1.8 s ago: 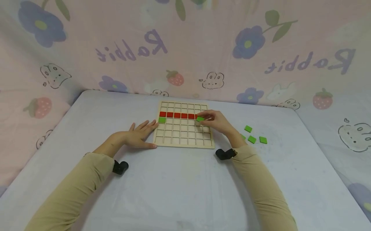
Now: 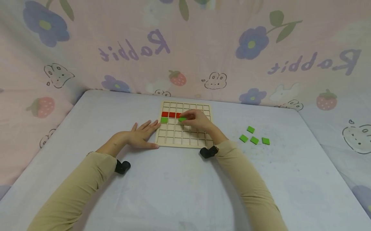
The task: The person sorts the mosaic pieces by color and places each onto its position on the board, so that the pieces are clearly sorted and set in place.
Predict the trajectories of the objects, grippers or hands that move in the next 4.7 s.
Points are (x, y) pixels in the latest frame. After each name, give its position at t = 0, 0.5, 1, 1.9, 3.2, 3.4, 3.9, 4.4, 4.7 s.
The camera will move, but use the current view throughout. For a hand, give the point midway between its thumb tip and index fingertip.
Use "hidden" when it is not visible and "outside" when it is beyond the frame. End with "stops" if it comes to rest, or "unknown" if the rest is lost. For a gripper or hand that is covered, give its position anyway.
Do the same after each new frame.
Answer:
green square mosaic tile: (182, 119) (176, 120) (174, 120) stops
right hand: (182, 120) (175, 121) (174, 121) (174, 121) (178, 120) (179, 120) (185, 120) (192, 120) (195, 121)

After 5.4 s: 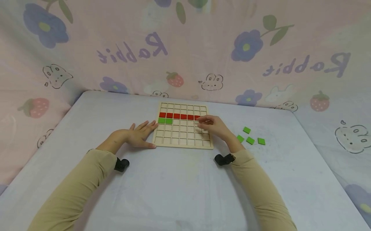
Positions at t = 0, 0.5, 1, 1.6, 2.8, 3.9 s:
right hand: (199, 123) (206, 123) (213, 123) (223, 125) (237, 129) (241, 138)

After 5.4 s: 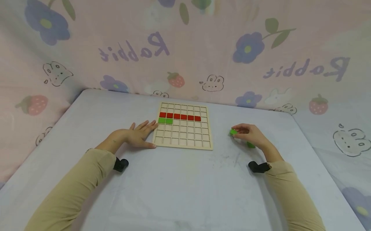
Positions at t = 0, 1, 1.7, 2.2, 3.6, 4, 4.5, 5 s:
green square mosaic tile: (234, 132) (221, 126) (212, 121) (206, 119) (191, 117) (188, 118) (183, 120) (180, 121)
right hand: (235, 132) (222, 126) (213, 121) (206, 119) (192, 118) (189, 119) (183, 121) (180, 122)

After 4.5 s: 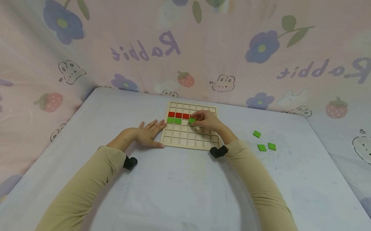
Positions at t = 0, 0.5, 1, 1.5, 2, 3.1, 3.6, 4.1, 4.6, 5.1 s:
right hand: (192, 122) (189, 122) (188, 122) (188, 122) (187, 122) (195, 121) (203, 121) (211, 121) (218, 122) (225, 123)

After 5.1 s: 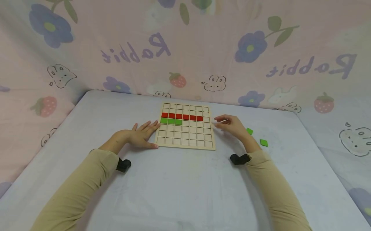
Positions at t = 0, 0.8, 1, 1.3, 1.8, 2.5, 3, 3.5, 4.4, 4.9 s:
green square mosaic tile: (250, 131) (250, 131) (250, 131) (250, 131) (250, 131) (250, 131) (250, 131) (249, 131) (247, 132) (241, 131)
right hand: (217, 122) (226, 124) (228, 125) (232, 125) (237, 126) (243, 127) (247, 128) (249, 129) (248, 131) (243, 130)

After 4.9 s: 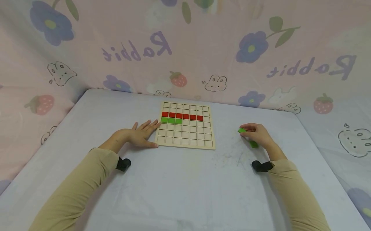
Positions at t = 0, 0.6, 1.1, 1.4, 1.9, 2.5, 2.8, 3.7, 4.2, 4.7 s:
green square mosaic tile: (242, 131) (235, 128) (229, 126) (226, 126) (220, 125) (214, 123) (211, 122) (200, 121) (195, 120) (191, 121)
right hand: (243, 130) (236, 128) (230, 126) (227, 126) (221, 124) (215, 123) (212, 122) (201, 121) (195, 120) (191, 121)

